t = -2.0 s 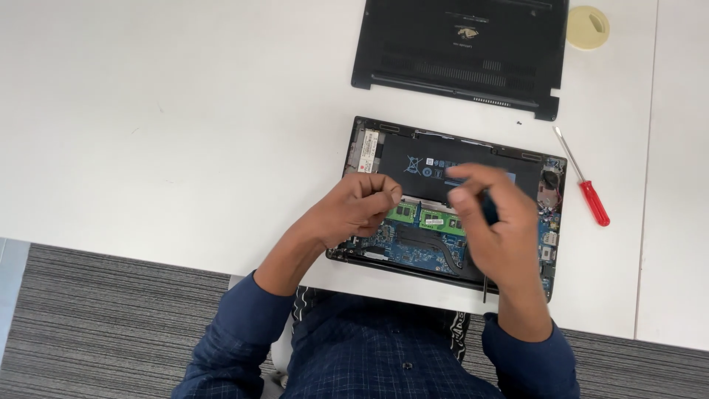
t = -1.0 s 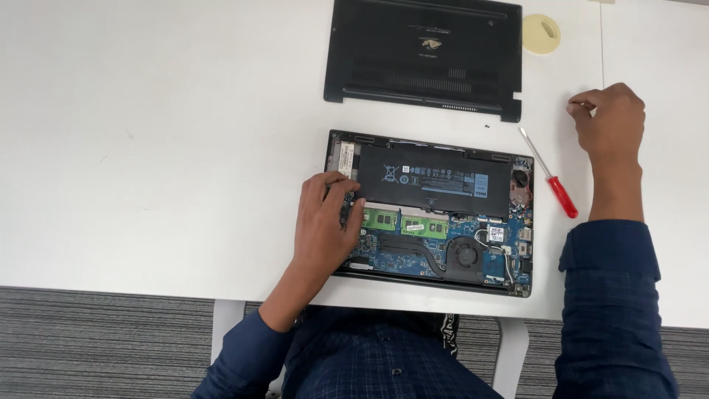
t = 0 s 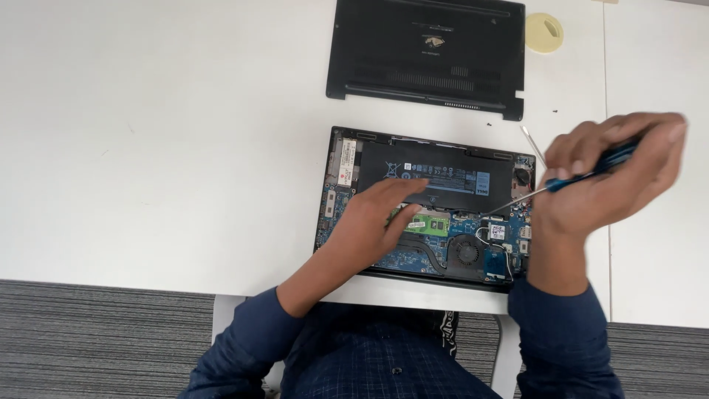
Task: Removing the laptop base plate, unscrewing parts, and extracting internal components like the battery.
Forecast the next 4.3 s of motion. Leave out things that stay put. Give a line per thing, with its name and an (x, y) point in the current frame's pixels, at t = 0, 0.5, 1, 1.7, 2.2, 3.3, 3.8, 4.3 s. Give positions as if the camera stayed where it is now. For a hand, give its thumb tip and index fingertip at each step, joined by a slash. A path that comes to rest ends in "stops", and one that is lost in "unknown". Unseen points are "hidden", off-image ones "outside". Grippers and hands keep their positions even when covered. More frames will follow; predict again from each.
black laptop battery: (435, 178) (435, 178) (438, 177) (423, 182) (416, 190) (418, 189) (418, 185) (421, 182)
blue-handled screwdriver: (559, 183) (488, 174) (545, 167) (558, 164) (529, 144) (543, 146) (513, 185) (509, 190)
open laptop with exposed internals: (424, 211) (424, 211) (432, 208) (415, 214) (408, 223) (409, 220) (409, 216) (413, 211)
left hand: (411, 205)/(416, 181) (455, 199)/(458, 188) (482, 236)/(495, 161) (463, 228)/(475, 165) (436, 134)/(441, 136) (408, 224)/(419, 160) (411, 221)/(445, 162) (410, 211)/(441, 165)
right hand: (674, 138)/(608, 145) (504, 160)/(500, 142) (545, 158)/(580, 139) (564, 156)/(592, 141) (537, 139)/(574, 122) (551, 129)/(583, 109) (492, 178)/(507, 203) (488, 187)/(501, 215)

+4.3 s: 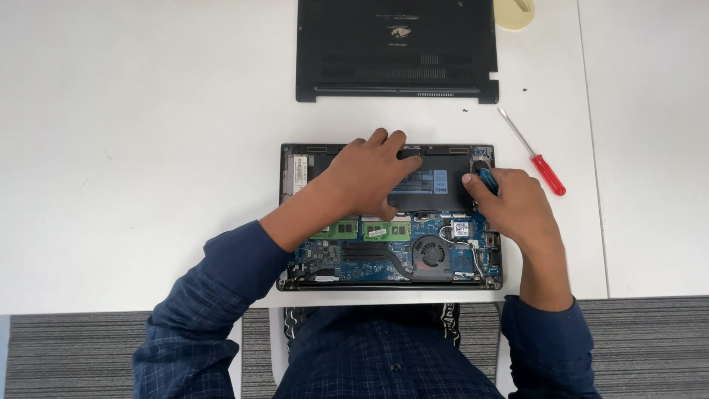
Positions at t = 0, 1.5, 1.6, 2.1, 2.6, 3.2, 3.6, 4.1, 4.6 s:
black laptop battery: (394, 183) (390, 183) (391, 182) (392, 180) (394, 182) (411, 167) (428, 151) (423, 187) (413, 220)
blue-handled screwdriver: (487, 180) (509, 209) (508, 209) (507, 207) (507, 207) (526, 196) (544, 185) (554, 204) (527, 258)
left hand: (386, 216)/(412, 163) (301, 180)/(303, 210) (298, 180)/(307, 197) (306, 177)/(310, 193) (314, 181)/(308, 196) (320, 160)/(318, 175) (334, 142)/(329, 153) (327, 190)/(323, 179) (327, 232)/(313, 242)
right hand: (465, 179)/(483, 206) (490, 177)/(476, 186) (490, 177)/(477, 185) (492, 175)/(478, 181) (481, 185)/(479, 184) (499, 165)/(497, 163) (520, 153)/(516, 151) (510, 192)/(520, 183) (502, 222)/(512, 238)

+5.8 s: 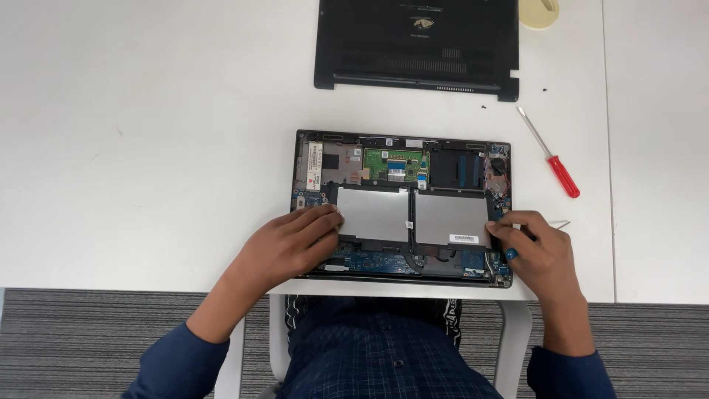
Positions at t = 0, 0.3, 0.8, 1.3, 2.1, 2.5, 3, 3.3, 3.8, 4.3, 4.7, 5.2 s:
black laptop battery: (412, 218) (412, 218) (410, 220) (409, 221) (412, 215) (422, 203) (432, 177) (429, 162) (427, 152) (411, 144) stops
blue-handled screwdriver: (521, 248) (541, 202) (546, 175) (539, 175) (547, 176) stops
red-handled screwdriver: (552, 157) (552, 157) (554, 148) (553, 146) (553, 138) stops
left hand: (326, 239)/(328, 236) (322, 232)/(334, 223) (331, 256)/(346, 195) (349, 257)/(352, 176) (349, 239)/(349, 169) (357, 225)/(355, 149) (359, 156)/(347, 171) (362, 147)/(352, 176) (351, 140)/(366, 160) (341, 138)/(360, 156) stops
right hand: (502, 232)/(495, 228) (527, 203)/(533, 172) (538, 180)/(549, 151) (520, 176)/(546, 153) (462, 259)/(464, 197) (480, 246)/(481, 177) (523, 175)/(489, 180) (530, 145)/(512, 175) (542, 145)/(517, 154) (432, 214)/(431, 198) (444, 211)/(442, 201) (444, 210)/(440, 196)

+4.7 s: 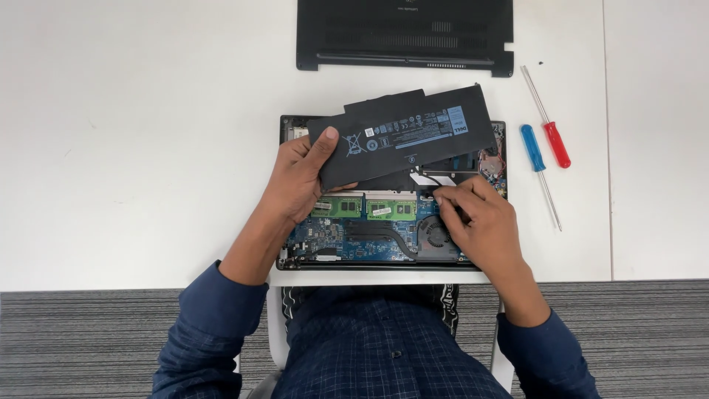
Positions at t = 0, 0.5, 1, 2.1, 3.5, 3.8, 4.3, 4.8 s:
right hand: (439, 201)/(437, 191) (439, 200)/(435, 185) (444, 198)/(432, 184) (444, 192)/(444, 183) (433, 185)/(439, 187) (434, 185)/(438, 187) (434, 186)/(436, 178) (427, 195)/(426, 186)

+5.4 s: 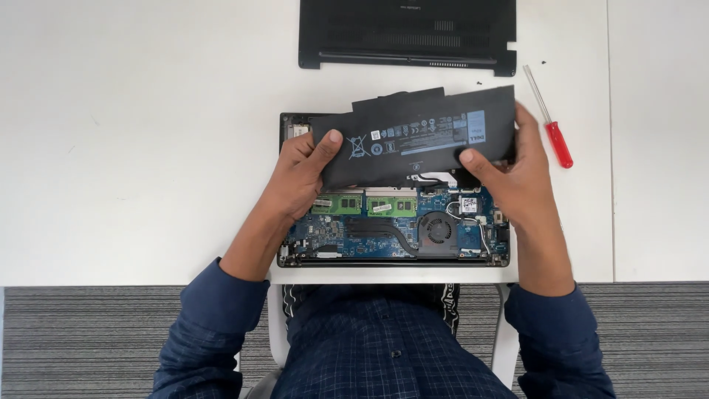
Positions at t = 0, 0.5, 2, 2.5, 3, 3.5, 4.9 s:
black laptop battery: (415, 136) (419, 150) (430, 194) (411, 196) (420, 193) (415, 195) (407, 199)
left hand: (333, 132)/(350, 148) (381, 170)/(355, 139) (390, 193)/(333, 156) (367, 182)/(389, 178) (389, 200)/(399, 194) (360, 195)/(366, 182) (341, 183)/(352, 174)
right hand: (464, 149)/(514, 104) (464, 170)/(495, 144) (482, 191)/(508, 194) (464, 217)/(483, 218) (525, 194)/(508, 173) (484, 193)/(480, 178) (421, 179)/(419, 172)

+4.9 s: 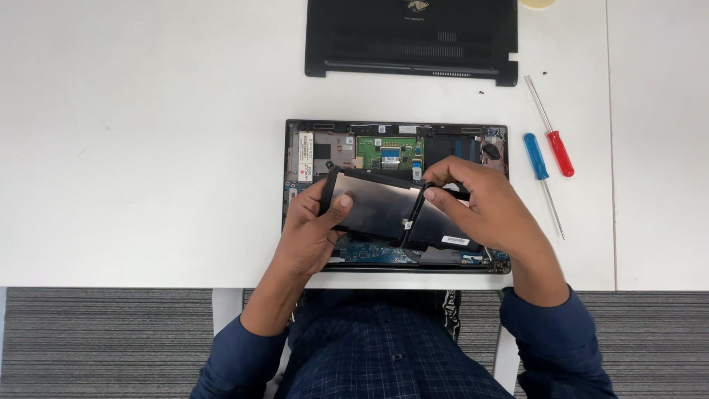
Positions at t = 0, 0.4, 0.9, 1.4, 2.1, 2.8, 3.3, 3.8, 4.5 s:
left hand: (348, 195)/(359, 185) (346, 193)/(357, 186) (346, 191)/(356, 185) (349, 192)/(357, 187) (347, 192)/(355, 187) (348, 194)/(356, 188) (348, 197)/(358, 188) (335, 192)/(345, 184) (340, 189)/(349, 184)
right hand: (428, 193)/(425, 185) (426, 187)/(426, 186) (428, 187)/(426, 183) (437, 190)/(423, 183) (432, 192)/(426, 190) (438, 194)/(430, 195) (427, 192)/(431, 183) (474, 197)/(509, 160) (496, 196)/(478, 193)

